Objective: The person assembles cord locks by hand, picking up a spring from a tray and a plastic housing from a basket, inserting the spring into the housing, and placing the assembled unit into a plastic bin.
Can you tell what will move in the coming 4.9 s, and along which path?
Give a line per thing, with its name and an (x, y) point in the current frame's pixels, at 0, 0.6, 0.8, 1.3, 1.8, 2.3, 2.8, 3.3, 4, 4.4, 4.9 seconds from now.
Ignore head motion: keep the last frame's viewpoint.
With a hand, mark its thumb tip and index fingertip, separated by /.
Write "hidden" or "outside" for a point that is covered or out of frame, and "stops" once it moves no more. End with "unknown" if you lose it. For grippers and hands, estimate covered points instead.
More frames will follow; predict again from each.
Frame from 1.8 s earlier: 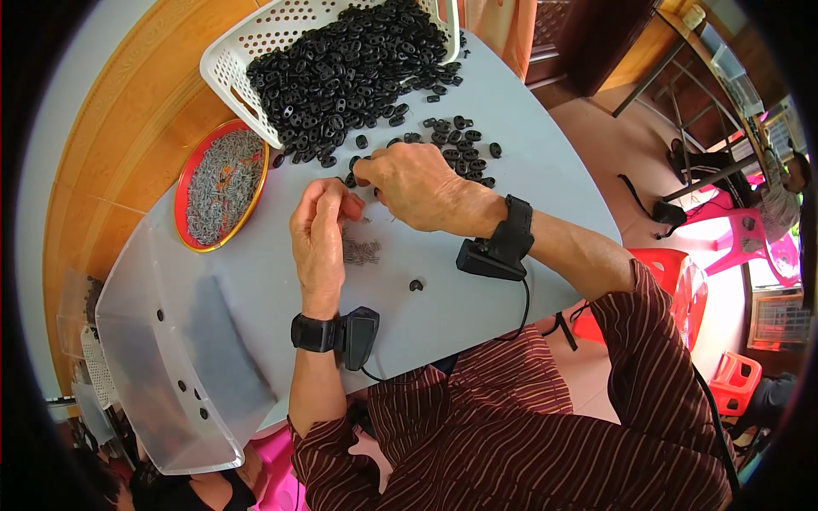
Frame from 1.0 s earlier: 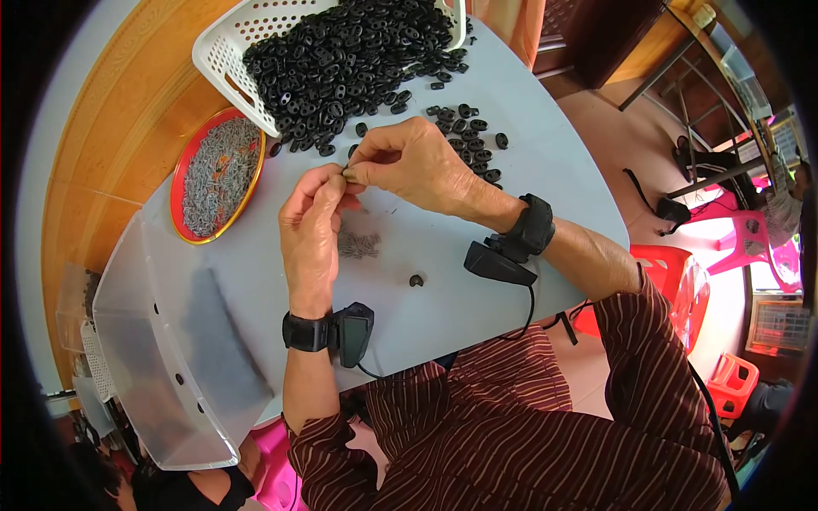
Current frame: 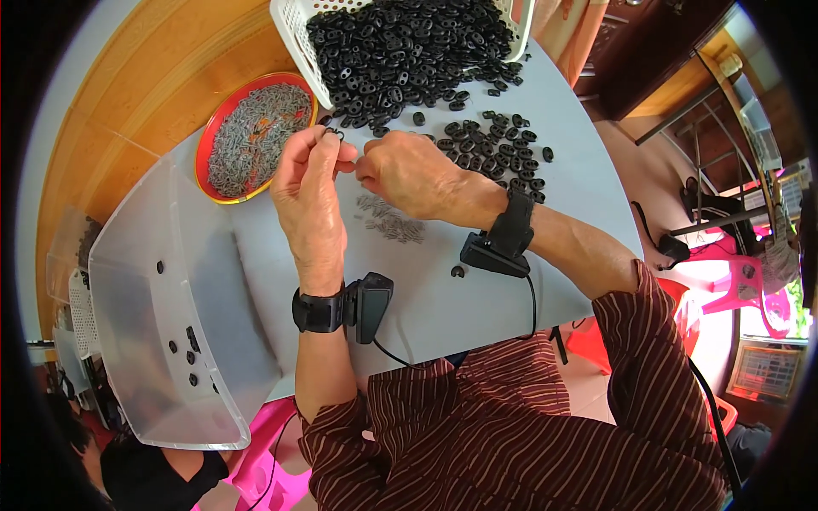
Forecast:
small black plastic plunger: (334, 133) (330, 126) (323, 124) (326, 124) (407, 154) stops
left hand: (328, 137)/(332, 129) (323, 134)/(327, 125) (313, 135)/(313, 122) (317, 136)/(323, 126) (402, 155)/(405, 156) (399, 158)/(404, 153) (401, 158)/(413, 157) (404, 158)/(416, 159) stops
right hand: (379, 181)/(377, 179) (377, 198)/(381, 195) (378, 220)/(378, 220) (381, 206)/(385, 198) (422, 140)/(418, 147) (419, 145)/(415, 152) (419, 146)/(415, 153) (418, 141)/(412, 154) (417, 143)/(411, 155) (415, 143)/(414, 162) (422, 142)/(416, 158)

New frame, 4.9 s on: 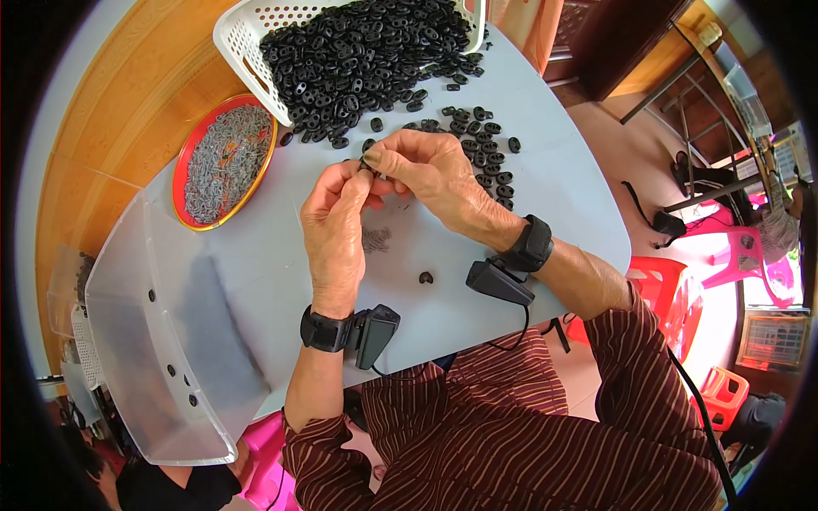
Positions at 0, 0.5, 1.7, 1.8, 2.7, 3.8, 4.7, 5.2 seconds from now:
small black plastic plunger: (364, 165) (366, 166) (419, 126) (420, 126) (394, 176) (391, 185) (391, 192) (391, 196)
black oval cord lock housing: hidden hidden (388, 155) (394, 153) (373, 172) (378, 173) (376, 180) (380, 187)
left hand: (362, 174)/(373, 165) (364, 174)/(375, 171) (389, 160)/(392, 140) (391, 154)/(392, 138) (363, 178)/(373, 165) (368, 176)/(376, 171) (367, 180)/(373, 182) (369, 188)/(373, 196)
right hand: (373, 151)/(372, 167) (370, 161)/(379, 174) (432, 126)/(422, 132) (432, 126)/(425, 135) (401, 177)/(403, 185) (405, 188)/(406, 192) (404, 192)/(405, 199) (401, 196)/(405, 207)

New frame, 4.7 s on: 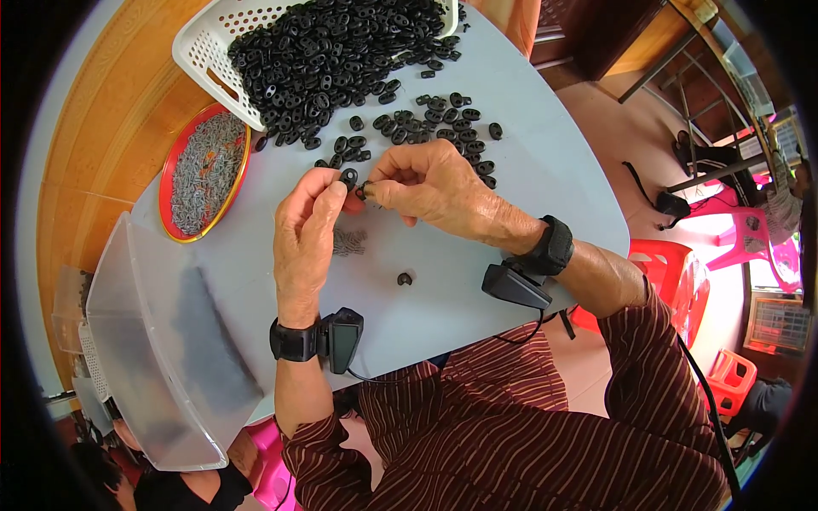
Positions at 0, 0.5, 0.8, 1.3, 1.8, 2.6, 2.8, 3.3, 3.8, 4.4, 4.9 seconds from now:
small black plastic plunger: (363, 192) (363, 197) (360, 198) (361, 194) (361, 193) (362, 186) (360, 187) (377, 160) (366, 171) (363, 175) (343, 176)
black oval cord lock housing: (348, 180) (353, 188) (352, 185) (354, 188) (354, 187) (342, 177) (341, 178) (355, 175) (338, 176) (380, 197) (373, 226)
left hand: (337, 181)/(346, 182) (340, 189)/(346, 196) (341, 188)/(348, 194) (340, 189)/(345, 197) (338, 187)/(349, 184) (332, 178)/(349, 182) (329, 178)/(347, 181) (349, 183)/(349, 174) (326, 178)/(337, 179) (372, 197)/(370, 195) (332, 178)/(340, 170)
right hand: (376, 192)/(379, 198) (373, 196)/(380, 206) (370, 195)/(378, 206) (372, 192)/(378, 203) (368, 189)/(377, 202) (370, 180)/(374, 193) (369, 183)/(372, 196) (386, 156)/(387, 169) (377, 168)/(381, 176) (376, 166)/(379, 180) (370, 189)/(373, 198)

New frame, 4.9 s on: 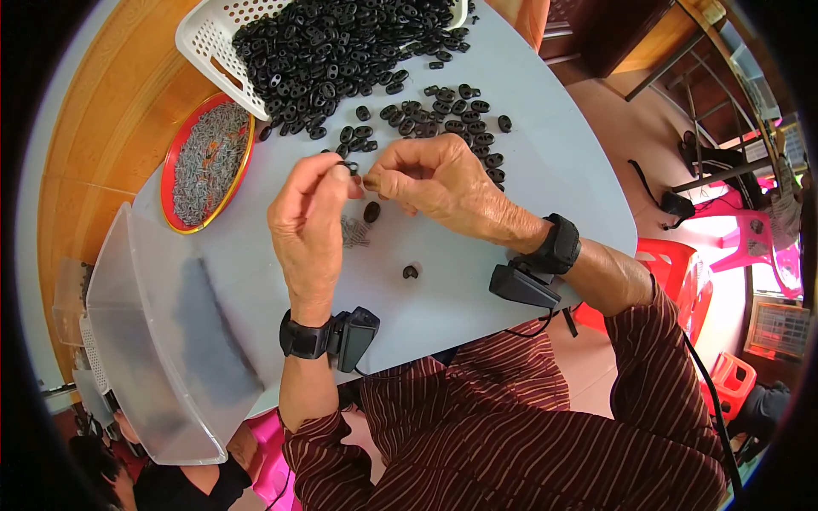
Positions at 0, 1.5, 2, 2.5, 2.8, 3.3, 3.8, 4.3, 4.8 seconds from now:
small black plastic plunger: (349, 167) (320, 162) (357, 174) stops
left hand: (338, 168)/(346, 161) (310, 165)/(322, 162) (348, 173)/(356, 175) (350, 175)/(356, 176) (350, 174)/(360, 174) (348, 174)/(361, 173) (347, 173)/(360, 173) (356, 174)/(365, 174) (351, 172)/(368, 171)
right hand: (377, 180)/(379, 190) (364, 190)/(369, 182) (365, 156)/(369, 166) (366, 157)/(368, 166) (364, 161)/(366, 171) (368, 158)/(365, 170) (366, 160)/(369, 174) (370, 162)/(381, 176) (367, 152)/(367, 166)

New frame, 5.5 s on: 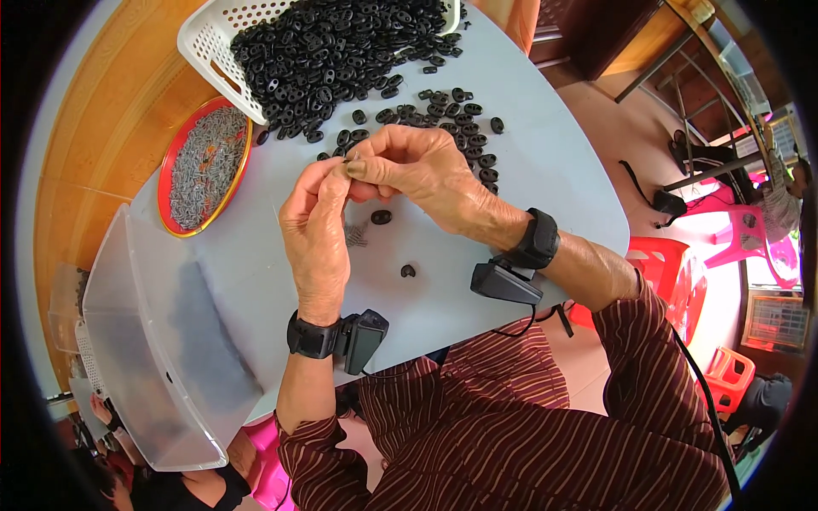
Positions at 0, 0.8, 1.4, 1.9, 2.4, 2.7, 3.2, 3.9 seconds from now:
small black plastic plunger: (346, 164) (377, 156) (378, 163) (371, 174) (365, 182) (366, 171) (362, 187) (361, 191)
black oval cord lock housing: (381, 217) (370, 209) (351, 190) (353, 194) (339, 192) (342, 197) (332, 187) (341, 188)
left hand: (337, 169)/(357, 167) (369, 221)/(368, 200) (349, 203)/(341, 184) (348, 202)/(349, 189) (333, 195)/(335, 182) (336, 197)/(341, 185) (329, 193)/(336, 179) (337, 196)/(350, 196)
right hand: (356, 161)/(359, 169) (382, 157)/(382, 168) (377, 173)/(368, 174) (370, 181)/(365, 186) (367, 189)/(373, 200) (369, 177)/(368, 189) (367, 190)/(372, 203) (371, 195)/(376, 207)

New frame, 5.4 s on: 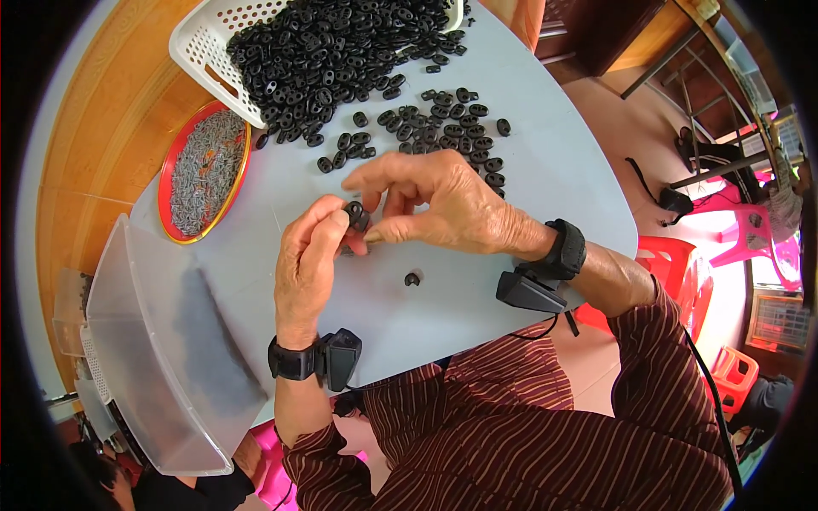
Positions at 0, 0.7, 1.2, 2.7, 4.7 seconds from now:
black oval cord lock housing: (354, 215) (367, 221) (368, 218) (373, 213) hidden
left hand: (334, 211)/(353, 215) (349, 210)/(362, 237) (351, 208)/(370, 233) (353, 201)/(373, 230) (294, 186)/(317, 208)
right hand: (374, 235)/(356, 196) (380, 243)/(357, 209) (382, 234)/(358, 206) (382, 227)/(367, 203) (155, 341)/(154, 336)

